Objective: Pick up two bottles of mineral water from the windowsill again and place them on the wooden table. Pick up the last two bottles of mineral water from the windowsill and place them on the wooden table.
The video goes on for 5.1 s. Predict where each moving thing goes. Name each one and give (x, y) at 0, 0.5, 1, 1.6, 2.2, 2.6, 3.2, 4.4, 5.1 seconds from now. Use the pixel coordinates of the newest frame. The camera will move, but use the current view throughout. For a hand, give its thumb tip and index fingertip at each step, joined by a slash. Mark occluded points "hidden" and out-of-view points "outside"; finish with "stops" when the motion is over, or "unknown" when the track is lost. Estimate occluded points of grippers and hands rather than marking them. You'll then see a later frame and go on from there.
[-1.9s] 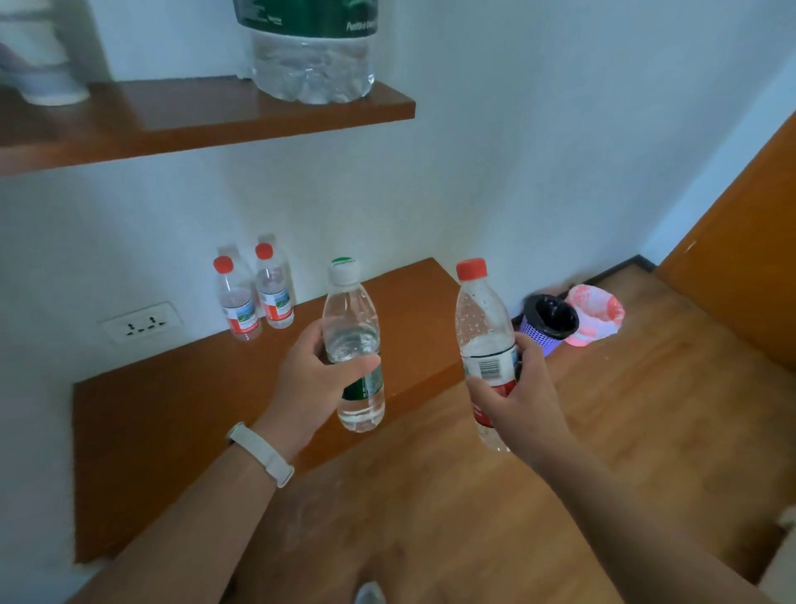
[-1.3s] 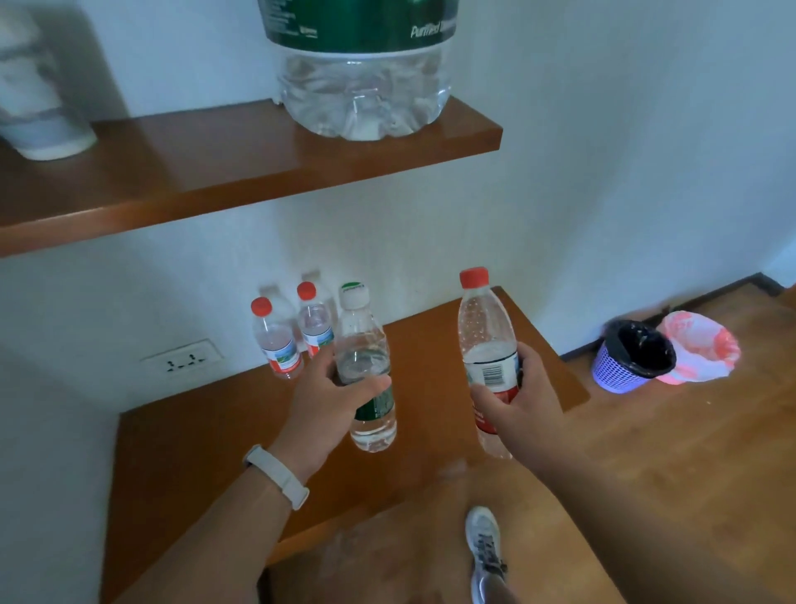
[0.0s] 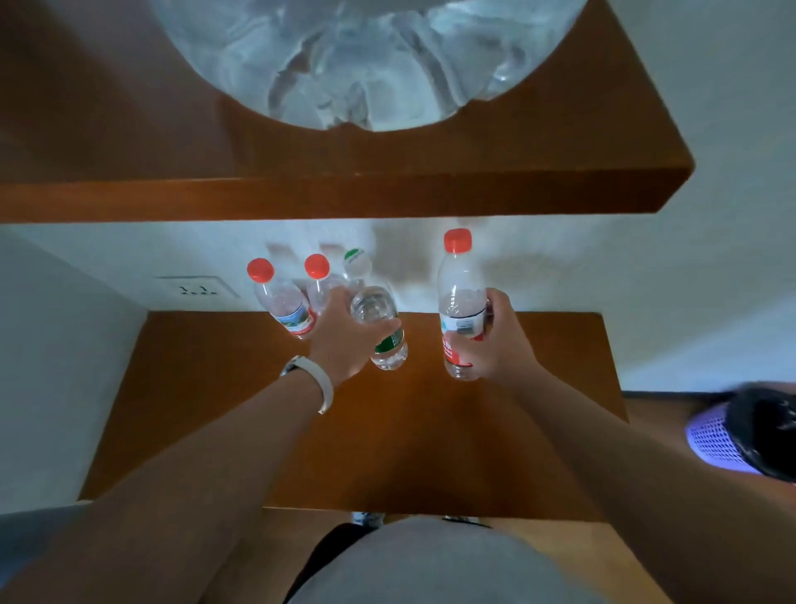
green-label water bottle with white cap: (376, 314) (383, 302) (387, 299) (390, 301) (389, 301) (389, 301) (389, 301) (389, 301) hidden
red-label water bottle with red cap: (463, 311) (442, 301) (444, 301) (443, 302) (441, 303) (441, 303) (441, 303) (441, 303) hidden
left hand: (400, 319)/(366, 295) (400, 308)/(364, 286) (405, 308)/(377, 288) (404, 319)/(375, 287) (375, 319)/(369, 281) (338, 337)/(335, 293) (350, 427)/(332, 370) unknown
right hand: (443, 338)/(471, 296) (425, 327)/(450, 287) (424, 322)/(449, 285) (437, 324)/(460, 297) (438, 311)/(455, 276) (403, 341)/(418, 299) (430, 413)/(419, 360) outside unknown

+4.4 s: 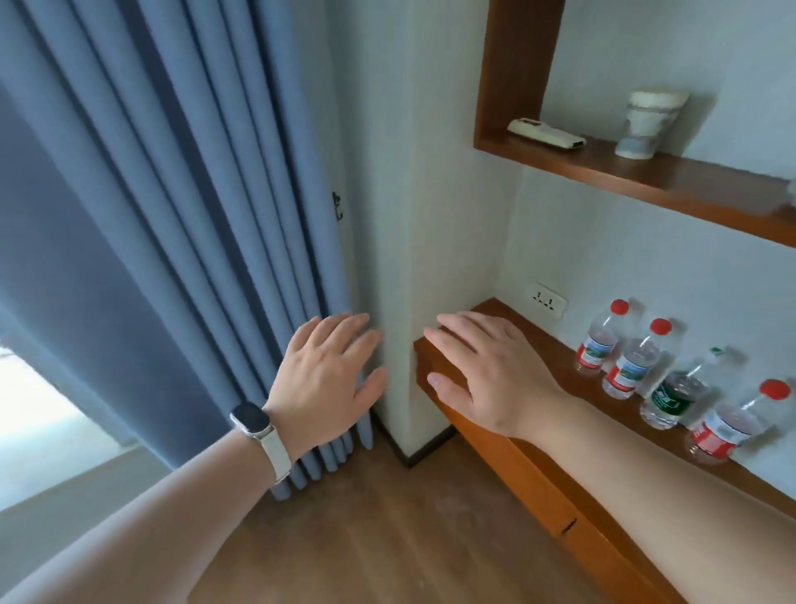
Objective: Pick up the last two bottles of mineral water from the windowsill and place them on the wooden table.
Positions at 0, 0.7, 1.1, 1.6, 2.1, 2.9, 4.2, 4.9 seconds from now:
left hand: (381, 367)/(373, 336) outside outside outside outside outside outside outside
right hand: (433, 371)/(433, 334) outside outside outside outside outside outside outside

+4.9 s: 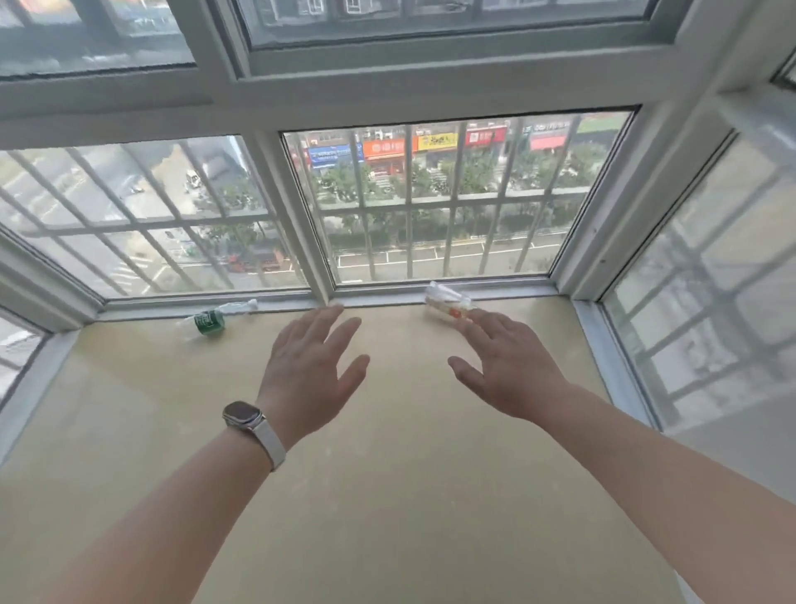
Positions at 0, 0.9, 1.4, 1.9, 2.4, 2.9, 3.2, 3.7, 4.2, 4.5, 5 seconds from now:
green-label water bottle with white cap: (216, 320) (216, 320) (216, 320) (216, 320) (222, 318) (232, 323) (244, 328) (248, 356) (252, 351) (316, 376) (554, 442)
small clear bottle with red and cream label: (451, 305) (451, 304) (437, 308) (360, 324) (328, 343) (323, 346) (329, 347) (308, 346) (343, 366) (424, 417) (657, 545)
left hand: (363, 358)/(352, 326) (412, 330)/(409, 311) (374, 332)/(369, 315) (274, 343)/(267, 327) (218, 331)/(207, 313) (229, 336)/(216, 320) (238, 343)/(225, 328) (243, 371)/(229, 354) (239, 380)/(223, 353) (302, 427)/(282, 387) (592, 578)/(557, 472)
right hand: (453, 358)/(457, 321) (460, 319)/(473, 299) (438, 322)/(452, 309) (358, 337)/(372, 321) (322, 357)/(334, 337) (318, 363)/(331, 340) (337, 365)/(344, 345) (312, 354)/(321, 339) (337, 369)/(350, 346) (419, 415)/(440, 401) (722, 577)/(766, 555)

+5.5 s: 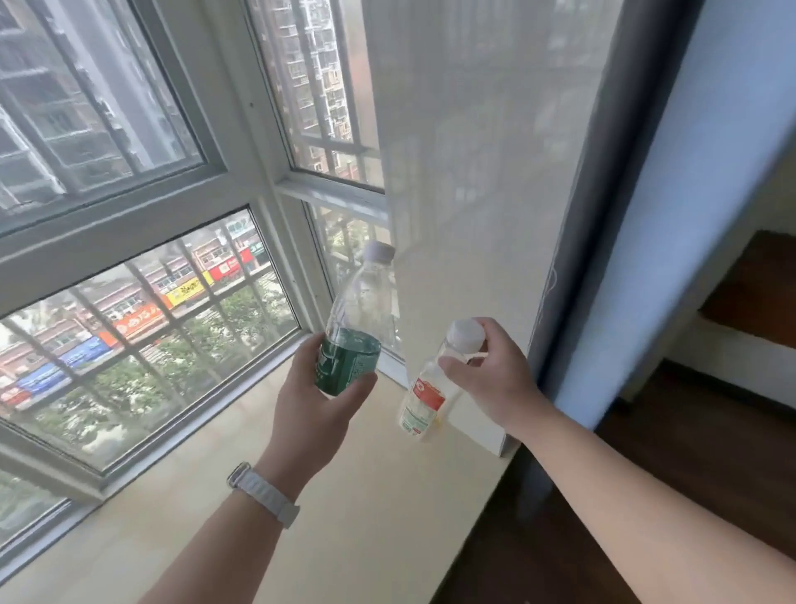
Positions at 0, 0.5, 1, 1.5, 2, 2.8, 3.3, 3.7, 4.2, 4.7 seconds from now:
green-label water bottle with white cap: (353, 336) (404, 366) (666, 408) outside outside outside outside outside outside outside
small clear bottle with red and cream label: (435, 384) (507, 437) (755, 530) outside outside outside outside outside outside outside
left hand: (370, 379)/(339, 335) (424, 408)/(411, 357) (647, 451)/(633, 390) outside outside outside outside outside outside outside
right hand: (440, 359)/(453, 336) (526, 410)/(544, 388) outside outside outside outside outside outside outside outside

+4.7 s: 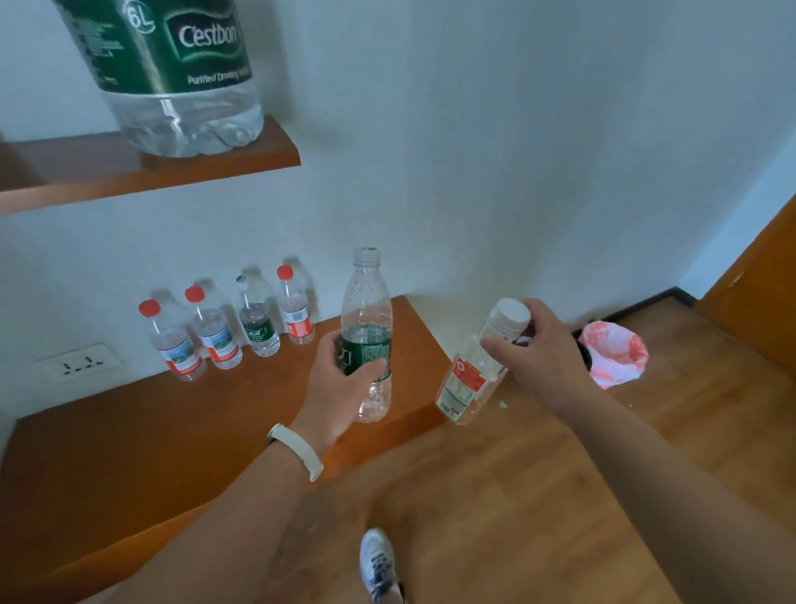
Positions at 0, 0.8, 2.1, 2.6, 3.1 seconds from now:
green-label water bottle with white cap: (367, 336) (336, 274) (340, 288) stops
small clear bottle with red and cream label: (478, 367) (382, 269) (376, 281) (374, 294) (371, 295)
left hand: (383, 363)/(360, 332) (349, 292)/(332, 276) (359, 293)/(337, 287) stops
right hand: (485, 338)/(500, 318) (380, 253)/(389, 239) (373, 290)/(380, 275) (374, 308)/(379, 291) (373, 309)/(379, 291)

